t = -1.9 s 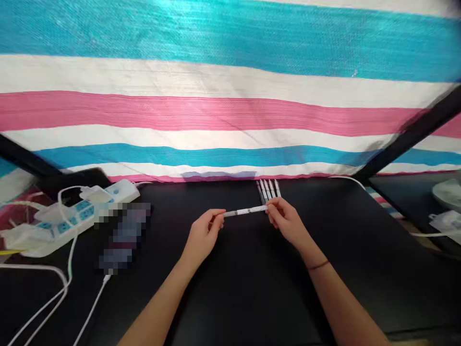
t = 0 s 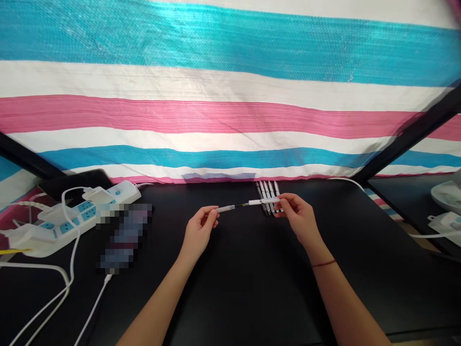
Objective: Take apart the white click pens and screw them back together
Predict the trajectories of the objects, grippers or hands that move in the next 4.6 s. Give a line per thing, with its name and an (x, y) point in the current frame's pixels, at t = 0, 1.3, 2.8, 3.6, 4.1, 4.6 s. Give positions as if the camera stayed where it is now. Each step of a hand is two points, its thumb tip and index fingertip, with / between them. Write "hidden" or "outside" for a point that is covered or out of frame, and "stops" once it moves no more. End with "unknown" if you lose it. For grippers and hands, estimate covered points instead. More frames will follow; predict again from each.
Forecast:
white click pen: (255, 203) (247, 211) (253, 227) (254, 235) stops
left hand: (217, 212)/(219, 209) (223, 215)/(224, 212) (253, 242)/(249, 243) (258, 250)/(259, 247) stops
right hand: (280, 200)/(278, 199) (272, 207)/(272, 211) (256, 217)/(260, 200) (253, 222)/(254, 207) stops

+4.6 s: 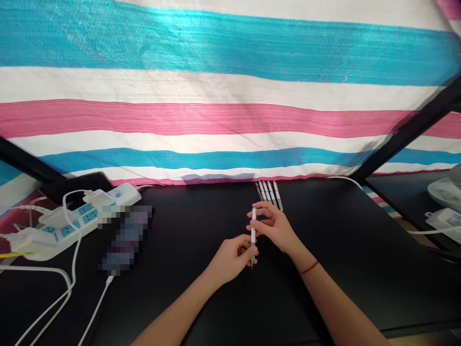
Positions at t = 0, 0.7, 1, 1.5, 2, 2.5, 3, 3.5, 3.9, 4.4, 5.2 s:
white click pen: (254, 235) (253, 235) (254, 234) (255, 233) (255, 234) (230, 213) (283, 196) (282, 196) (283, 198) (283, 198) hidden
left hand: (259, 248)/(260, 245) (258, 247)/(260, 245) (258, 247)/(260, 244) (258, 248)/(260, 244) (259, 249)/(261, 246) (240, 226)/(239, 222) (240, 226)/(241, 220) (233, 225)/(237, 221) (221, 215)/(217, 225) (229, 215)/(227, 221) (230, 214)/(227, 224)
right hand: (252, 221)/(254, 207) (252, 220)/(255, 207) (253, 220)/(254, 205) (254, 220)/(255, 205) (255, 220)/(254, 207) (240, 233)/(236, 234) (289, 203)/(286, 206) (287, 202)/(285, 198) (243, 221)/(245, 227) (244, 220)/(248, 227) (261, 200)/(264, 195)

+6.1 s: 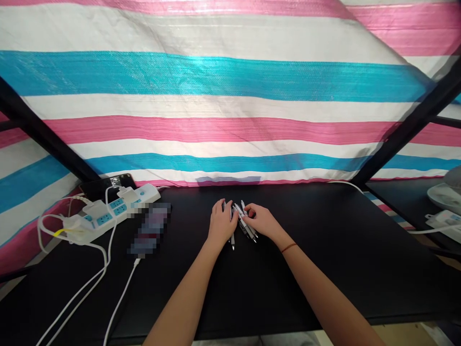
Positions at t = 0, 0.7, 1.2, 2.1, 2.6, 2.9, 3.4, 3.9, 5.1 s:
bunch of white click pens: (240, 222) (240, 223) (237, 222) (228, 214) (229, 209) (233, 208) (232, 207) (232, 206) (234, 200)
white click pen: hidden (247, 219) (252, 220) (256, 210) (259, 209) (258, 209) (258, 210) (258, 210) (255, 206)
left hand: (236, 211)/(232, 201) (238, 212)/(238, 204) (241, 217)/(243, 209) (234, 214)/(239, 204) (243, 240)/(241, 211) (245, 234)/(242, 210) (248, 228)/(244, 210) (248, 226)/(242, 209) (239, 208)/(242, 214)
right hand: (245, 217)/(245, 212) (244, 216)/(241, 213) (252, 221)/(249, 219) (256, 209)/(257, 205) (260, 206)/(262, 203) (259, 207)/(260, 204) (258, 208)/(259, 205) (258, 207)/(259, 207) (265, 202)/(266, 202)

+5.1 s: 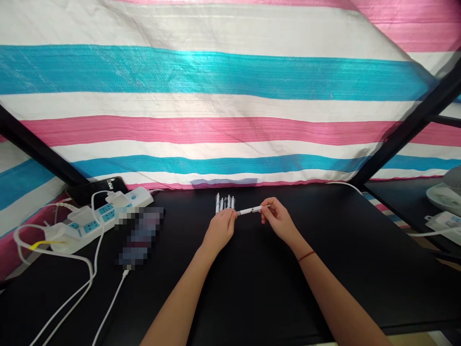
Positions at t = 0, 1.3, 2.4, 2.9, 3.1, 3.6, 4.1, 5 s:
white click pen: (251, 210) (261, 199) (252, 206) (253, 205) (253, 205) (256, 203) (275, 193) (264, 196)
left hand: (235, 213)/(238, 219) (234, 221)/(231, 210) (230, 210)/(234, 207) (229, 209)/(233, 207) (229, 210)/(233, 207) (227, 208)/(231, 208) (221, 202)/(220, 199) (224, 204)/(224, 201)
right hand: (261, 207)/(263, 206) (279, 196)/(277, 199) (271, 201)/(272, 206) (274, 198)/(274, 204) (272, 201)/(274, 205) (275, 199)/(275, 200) (290, 193)/(288, 196) (283, 195)/(282, 194)

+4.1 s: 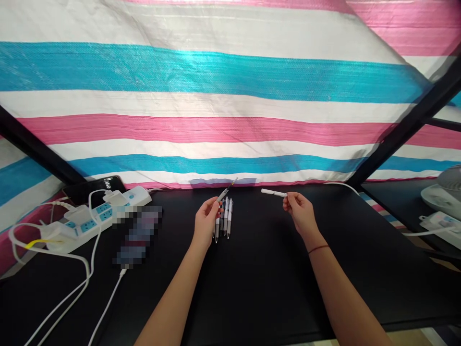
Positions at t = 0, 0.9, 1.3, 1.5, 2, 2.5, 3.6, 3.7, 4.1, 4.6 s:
white click pen: (273, 193) (262, 196) (261, 197) (261, 197) (253, 203) (253, 203) (250, 204) (249, 205) (251, 207) (264, 212)
left hand: (219, 202)/(218, 199) (222, 204)/(222, 201) (224, 205)/(224, 202) (224, 205)/(224, 202) (229, 208)/(230, 206) (230, 209)/(231, 208) (227, 207)/(229, 204) (227, 207)/(229, 205) (227, 206)/(230, 208) (255, 231)/(256, 238)
right hand: (287, 193)/(286, 196) (281, 195)/(280, 194) (281, 195)/(279, 195) (282, 195)/(280, 194) (272, 199)/(271, 197) (273, 198)/(271, 197) (271, 201)/(269, 204) (270, 202)/(269, 205) (264, 210)/(261, 203) (272, 200)/(270, 191)

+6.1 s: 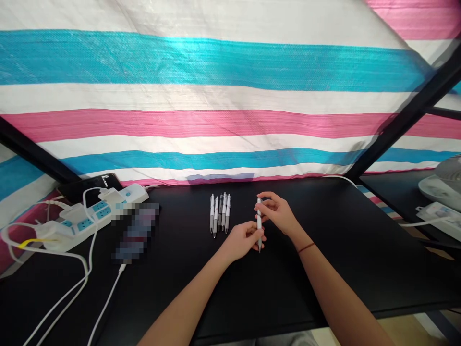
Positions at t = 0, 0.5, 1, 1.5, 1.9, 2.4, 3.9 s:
white click pen: (259, 222) (259, 222) (259, 221) (259, 221) (259, 222) (253, 212) (258, 196)
left hand: (265, 230)/(265, 233) (266, 230)/(266, 231) (265, 229)/(265, 230) (265, 231)/(265, 231) (266, 231)/(265, 231) (261, 222)/(262, 223) (233, 209)/(236, 206)
right hand: (258, 206)/(257, 198) (257, 206)/(258, 196) (257, 205)/(257, 196) (257, 205)/(257, 196) (258, 205)/(258, 197) (260, 200)/(258, 193) (261, 204)/(264, 210)

